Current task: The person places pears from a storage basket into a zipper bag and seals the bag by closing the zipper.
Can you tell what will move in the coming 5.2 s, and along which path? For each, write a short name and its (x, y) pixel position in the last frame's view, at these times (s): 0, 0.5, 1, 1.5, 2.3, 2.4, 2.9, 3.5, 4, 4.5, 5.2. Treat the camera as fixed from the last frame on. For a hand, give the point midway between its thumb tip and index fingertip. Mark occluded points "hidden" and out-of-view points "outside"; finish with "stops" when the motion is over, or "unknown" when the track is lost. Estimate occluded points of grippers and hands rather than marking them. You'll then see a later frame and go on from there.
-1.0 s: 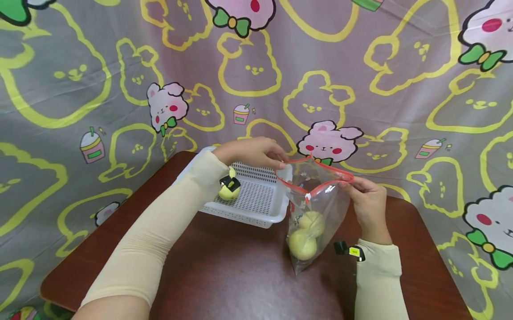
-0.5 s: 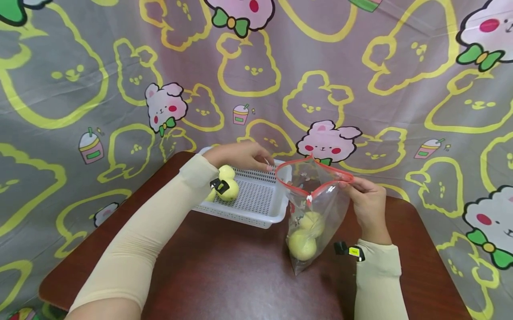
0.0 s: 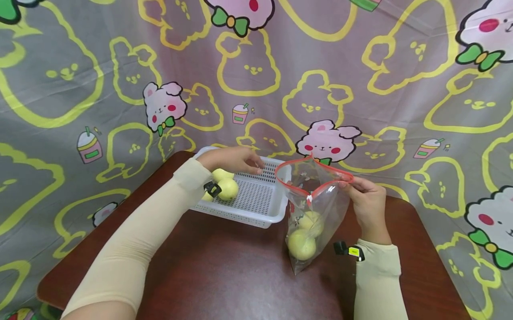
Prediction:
yellow pear: (228, 189) (228, 189) (228, 189) (228, 189) (228, 189) (228, 189) (228, 190) (232, 188) (232, 188) (233, 187) (237, 185)
left hand: (262, 173) (255, 179) (247, 182) (240, 185) (233, 190) (232, 190) (234, 188) (234, 188) (235, 187) (236, 189) (246, 185)

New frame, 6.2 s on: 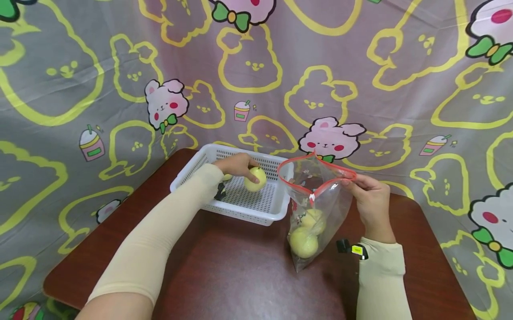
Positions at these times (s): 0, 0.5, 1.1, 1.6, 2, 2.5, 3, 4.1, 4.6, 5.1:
yellow pear: (255, 180) (254, 179) (256, 177) (257, 174) (259, 172) (263, 170) (269, 169) (281, 152) (288, 152) (295, 156)
left hand: (260, 178) (259, 177) (260, 175) (263, 171) (265, 169) (269, 168) (275, 168) (287, 149) (292, 149) (301, 153)

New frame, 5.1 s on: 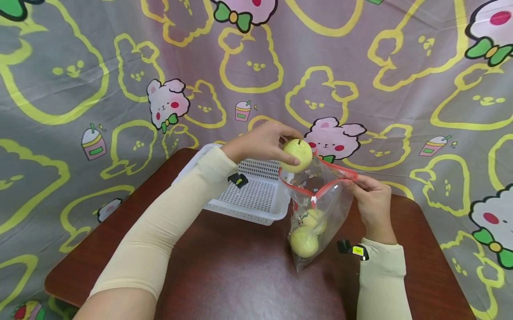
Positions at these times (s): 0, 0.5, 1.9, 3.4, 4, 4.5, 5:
yellow pear: (297, 156) (305, 163) (312, 175) (322, 190) (324, 195) (327, 199) (328, 202)
left hand: (302, 153) (311, 161) (318, 176) (328, 190) (342, 185) (328, 188) unknown

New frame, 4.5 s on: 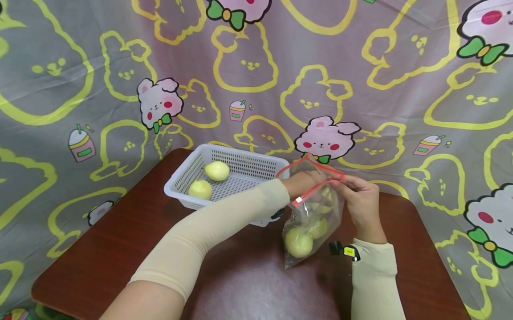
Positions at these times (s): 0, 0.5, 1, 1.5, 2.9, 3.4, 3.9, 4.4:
yellow pear: (323, 200) (323, 203) (324, 206) (325, 209) (323, 214) (316, 208) (309, 201) (309, 201)
right hand: (334, 180) (333, 179) (334, 179) (335, 179) (335, 179) (341, 177) (348, 176) (349, 175)

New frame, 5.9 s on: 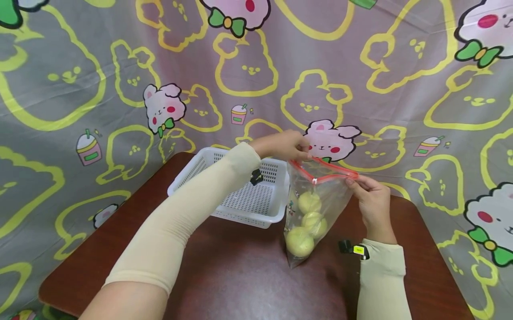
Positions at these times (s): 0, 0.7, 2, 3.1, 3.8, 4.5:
left hand: (306, 159) (299, 158) (284, 163) (265, 168) (248, 167) (231, 165)

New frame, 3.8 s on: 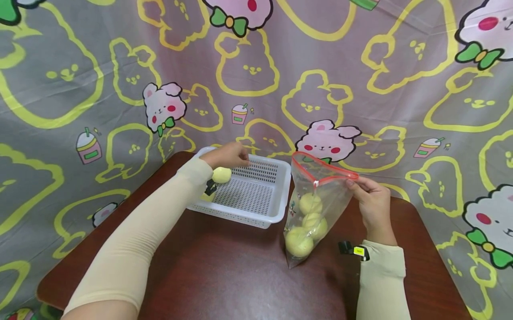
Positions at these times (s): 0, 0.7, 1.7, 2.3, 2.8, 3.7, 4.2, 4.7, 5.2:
yellow pear: (221, 174) (221, 174) (221, 173) (222, 173) (224, 175) (230, 179) (234, 179) (233, 178) (236, 172)
left hand: (249, 166) (232, 164) (222, 168) (219, 164) (225, 169) (232, 175) (238, 175) (237, 175) (240, 169)

